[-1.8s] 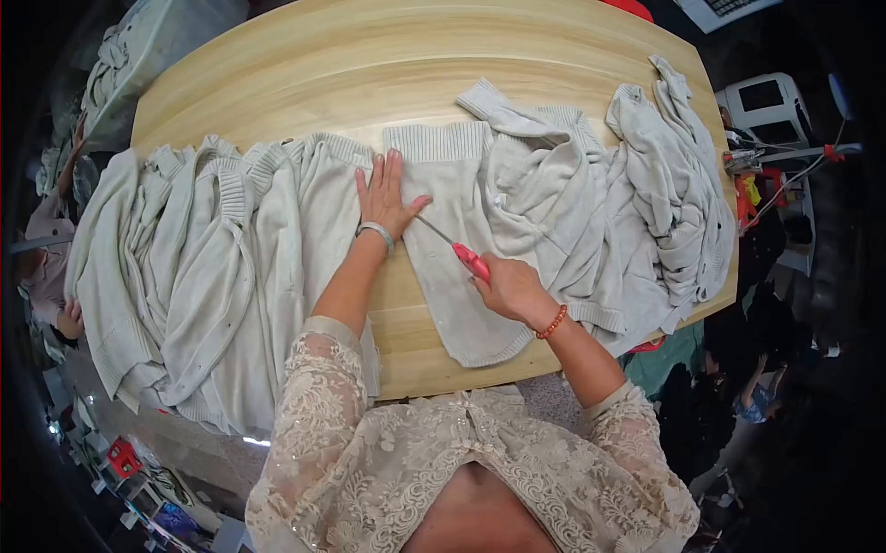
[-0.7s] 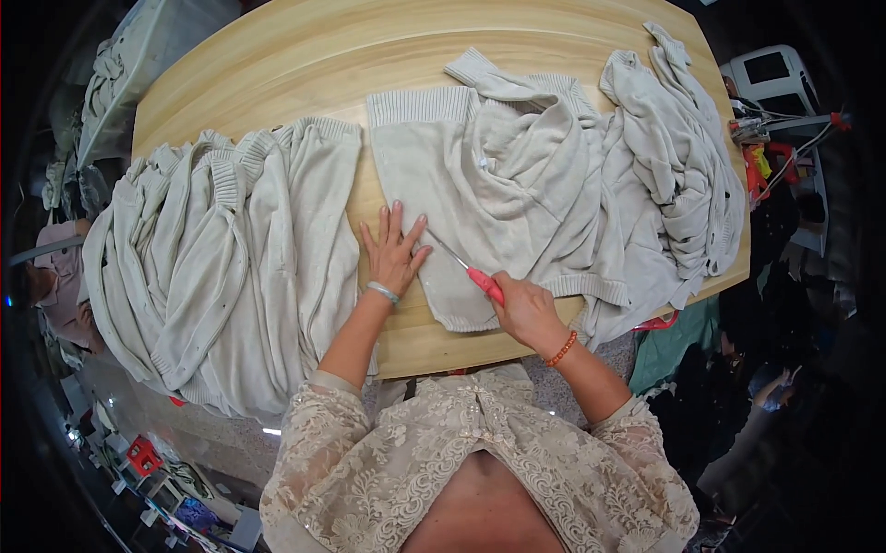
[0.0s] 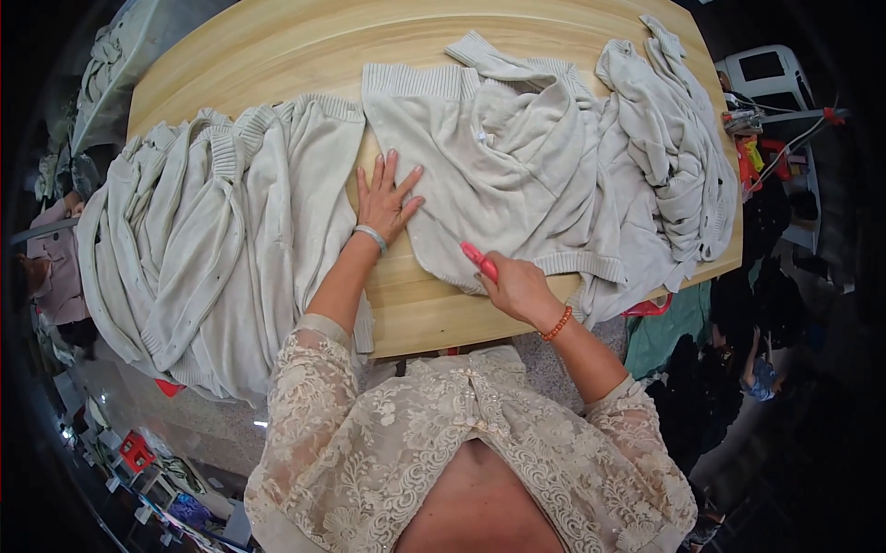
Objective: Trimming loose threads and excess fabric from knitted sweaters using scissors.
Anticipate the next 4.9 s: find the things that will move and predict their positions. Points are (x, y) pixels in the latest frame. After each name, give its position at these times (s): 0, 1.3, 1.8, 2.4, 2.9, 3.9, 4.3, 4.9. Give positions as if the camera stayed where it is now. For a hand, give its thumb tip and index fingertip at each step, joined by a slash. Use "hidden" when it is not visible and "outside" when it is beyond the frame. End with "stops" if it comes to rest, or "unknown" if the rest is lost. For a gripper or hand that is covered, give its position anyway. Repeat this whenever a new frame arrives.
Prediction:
red-handled thread trimmer: (472, 253) (478, 331) (488, 333) (583, 261) (552, 297) (554, 304) (507, 317) (578, 296)
light grey buttoned knit cardigan: (482, 173) (477, 172) (499, 178) (511, 187) (460, 178) (471, 170) (466, 194) (470, 190)
left hand: (423, 201)/(420, 169) (437, 284)/(416, 238) (428, 302)/(436, 278) (551, 126)/(550, 77) (286, 115)/(276, 96) (339, 52)/(329, 27) (450, 138)/(460, 119) (526, 116)/(535, 105)
right hand: (482, 277)/(489, 267) (493, 352)/(502, 345) (503, 358)/(506, 353) (572, 279)/(589, 277) (550, 317)/(556, 297) (551, 314)/(556, 302) (512, 336)/(515, 324) (575, 306)/(587, 295)

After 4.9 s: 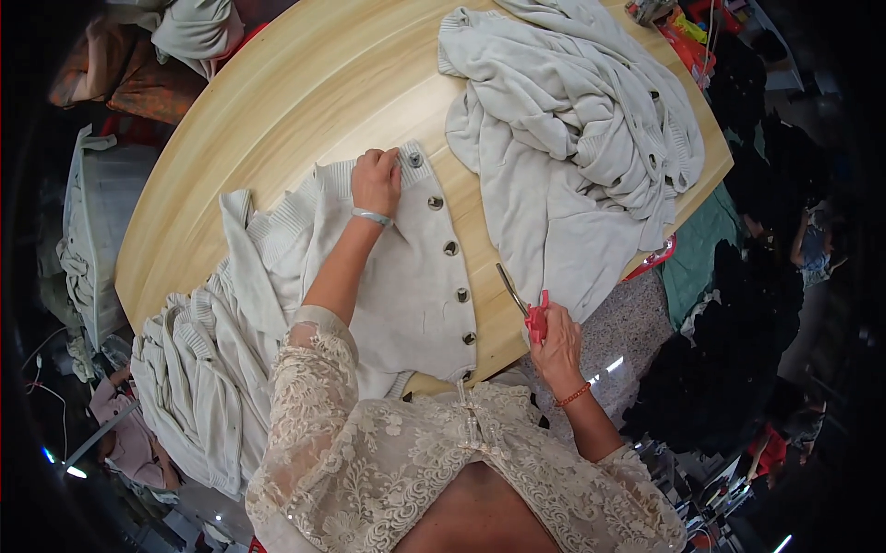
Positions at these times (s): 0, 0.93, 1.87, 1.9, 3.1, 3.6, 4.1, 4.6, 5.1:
red-handled thread trimmer: (533, 318) (510, 290) (478, 240) (474, 234) (498, 275) (533, 308) (531, 319) (520, 288) (454, 247)
light grey buttoned knit cardigan: (381, 270) (365, 265) (370, 255) (369, 252) (352, 231) (360, 229) (356, 223) (344, 230) (345, 234)
left hand: (397, 165)/(398, 150) (434, 226)/(427, 214) (411, 175)/(412, 148) (410, 172)/(410, 145) (438, 208)/(428, 173) (469, 276)/(470, 242) (476, 266)/(481, 239) (448, 349)/(436, 319) (393, 337)/(387, 319)
right hand: (535, 329)/(543, 312) (524, 299)/(524, 281) (486, 266)/(499, 259) (483, 260)/(496, 253) (511, 295)/(521, 291) (545, 323)/(552, 316) (543, 335)/(552, 332) (520, 308)/(535, 300) (472, 279)/(475, 258)

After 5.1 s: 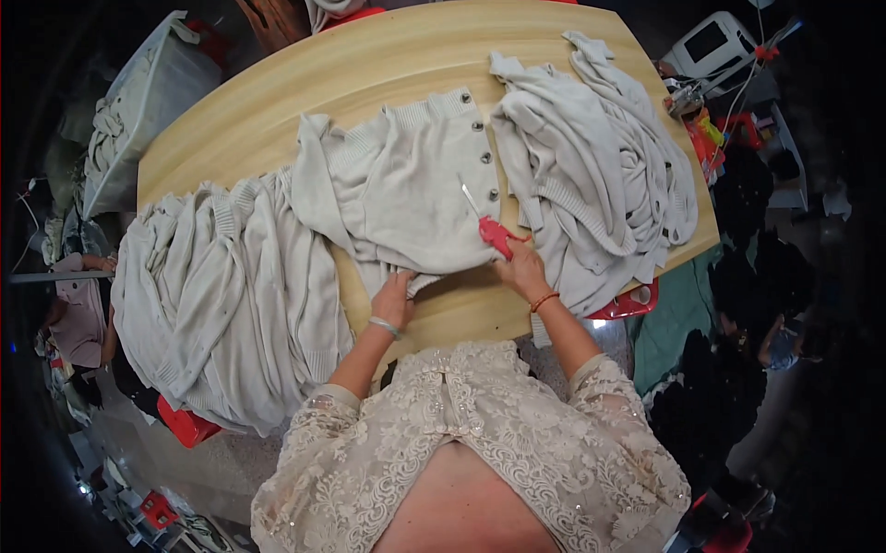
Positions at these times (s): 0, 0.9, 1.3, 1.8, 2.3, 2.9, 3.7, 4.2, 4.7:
red-handled thread trimmer: (491, 231) (438, 242) (459, 189) (435, 224) (500, 234) (633, 223) (571, 219) (455, 285) (503, 255)
light grey buttoned knit cardigan: (408, 191) (399, 244) (254, 329) (66, 411) (184, 291) hidden hidden hidden hidden
light grey buttoned knit cardigan: (561, 166) (561, 166) (561, 166) (561, 166) (561, 166) (561, 166) (538, 187) (453, 219) (431, 218)
left hand: (409, 297)/(412, 278) (464, 293)/(412, 242) (231, 369)/(197, 361) unknown
right hand: (498, 260)/(504, 246) (441, 287)/(451, 283) (464, 220)/(461, 221) (438, 246)/(445, 245) (498, 257)/(504, 248) (608, 244)/(632, 239) (567, 243)/(577, 235) (464, 306)/(466, 295) (493, 284)/(512, 270)

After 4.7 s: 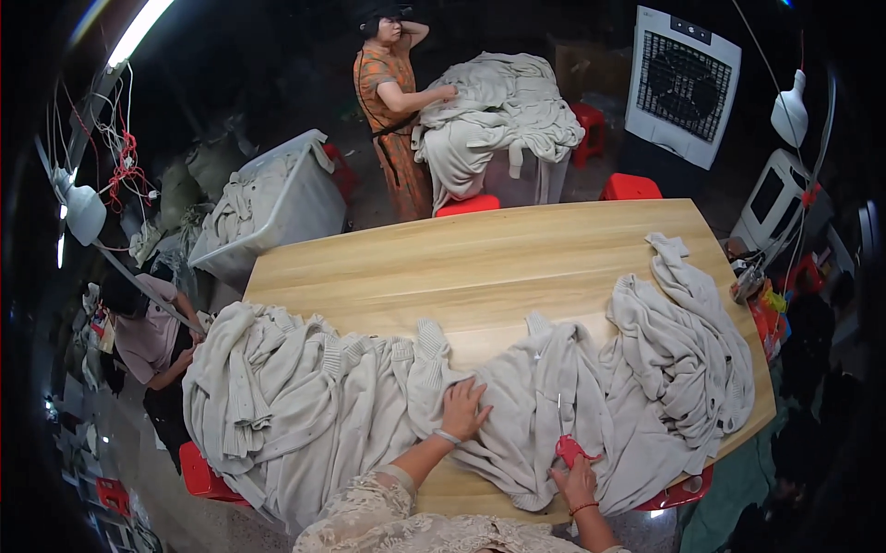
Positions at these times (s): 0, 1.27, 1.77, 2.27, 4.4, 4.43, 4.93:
red-handled thread trimmer: (568, 448) (557, 457) (553, 459) (548, 456) (592, 475) (597, 475) (559, 445)
light grey buttoned knit cardigan: (512, 408) (519, 405) (517, 407) (513, 406) (534, 392) (541, 389) (546, 376)
left hand: (489, 408)/(484, 387) (486, 420)/(486, 400) (484, 422)/(484, 401) (484, 417)/(482, 396) (518, 330)/(496, 296) (524, 342)/(508, 309) (504, 394)/(504, 385)
right hand: (553, 472)/(573, 462) (549, 475)/(564, 472) (546, 477)/(554, 468) (541, 476)/(546, 465) (574, 488)/(579, 499) (579, 487)/(583, 499) (551, 463)/(566, 453)

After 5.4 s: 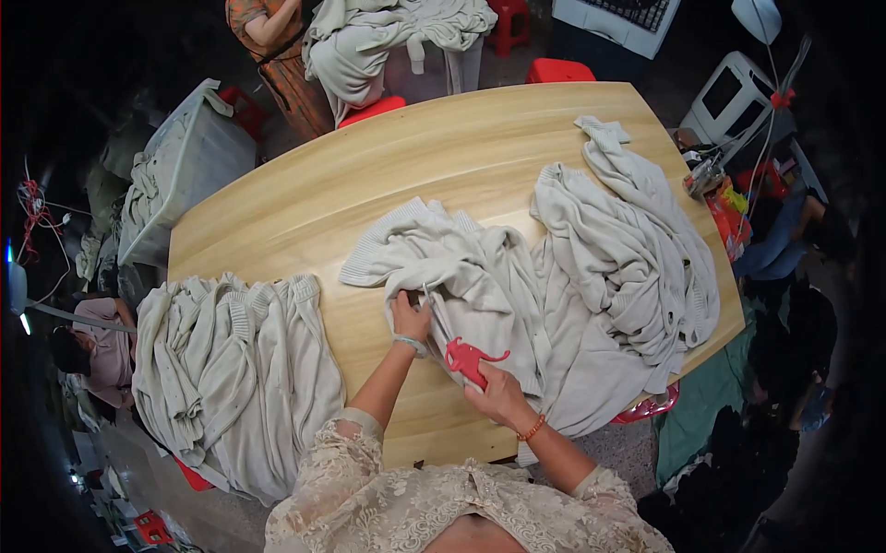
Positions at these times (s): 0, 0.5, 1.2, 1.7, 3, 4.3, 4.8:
red-handled thread trimmer: (464, 358) (535, 362) (458, 428) (494, 398) (429, 358) (438, 368) (469, 397)
light grey buttoned knit cardigan: (457, 283) (488, 278) (437, 316) (448, 307) stops
left hand: (425, 303)/(401, 288) (454, 198)/(443, 172) (333, 288)/(330, 281) (395, 335)/(372, 311) (392, 319)/(345, 282) (425, 375)/(419, 344) (427, 382)/(420, 349)
right hand: (466, 387)/(471, 372) (525, 393)/(529, 380) (473, 446)/(476, 436) (507, 417)/(510, 401) (435, 372)/(446, 362) (453, 389)/(462, 381) (480, 414)/(480, 400)

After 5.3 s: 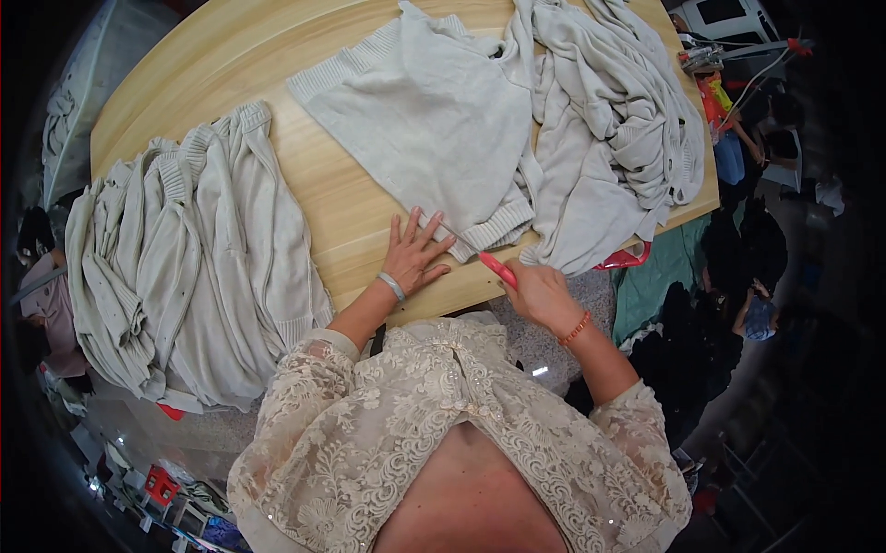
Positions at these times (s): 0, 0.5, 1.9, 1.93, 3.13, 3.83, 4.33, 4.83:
red-handled thread trimmer: (491, 263) (506, 280) (488, 246) (493, 246) (519, 254) (510, 267) (496, 224) (568, 247)
light grey buttoned knit cardigan: (429, 124) (437, 122) (400, 202) (403, 202) (406, 183) (405, 184) (427, 158) (410, 152)
left hand: (447, 269)/(453, 237) (441, 259)/(448, 229) (408, 114)/(409, 99) (383, 103)/(380, 87) (269, 103)/(248, 71) (409, 109)/(422, 102) outside (470, 174)/(469, 128)
right hand: (507, 285)/(513, 275) (520, 307)/(530, 298) (477, 261)/(483, 253) (484, 259)/(489, 252) (509, 264)/(513, 258) (509, 284)/(511, 272) (492, 240)/(494, 245) (566, 253)/(578, 243)

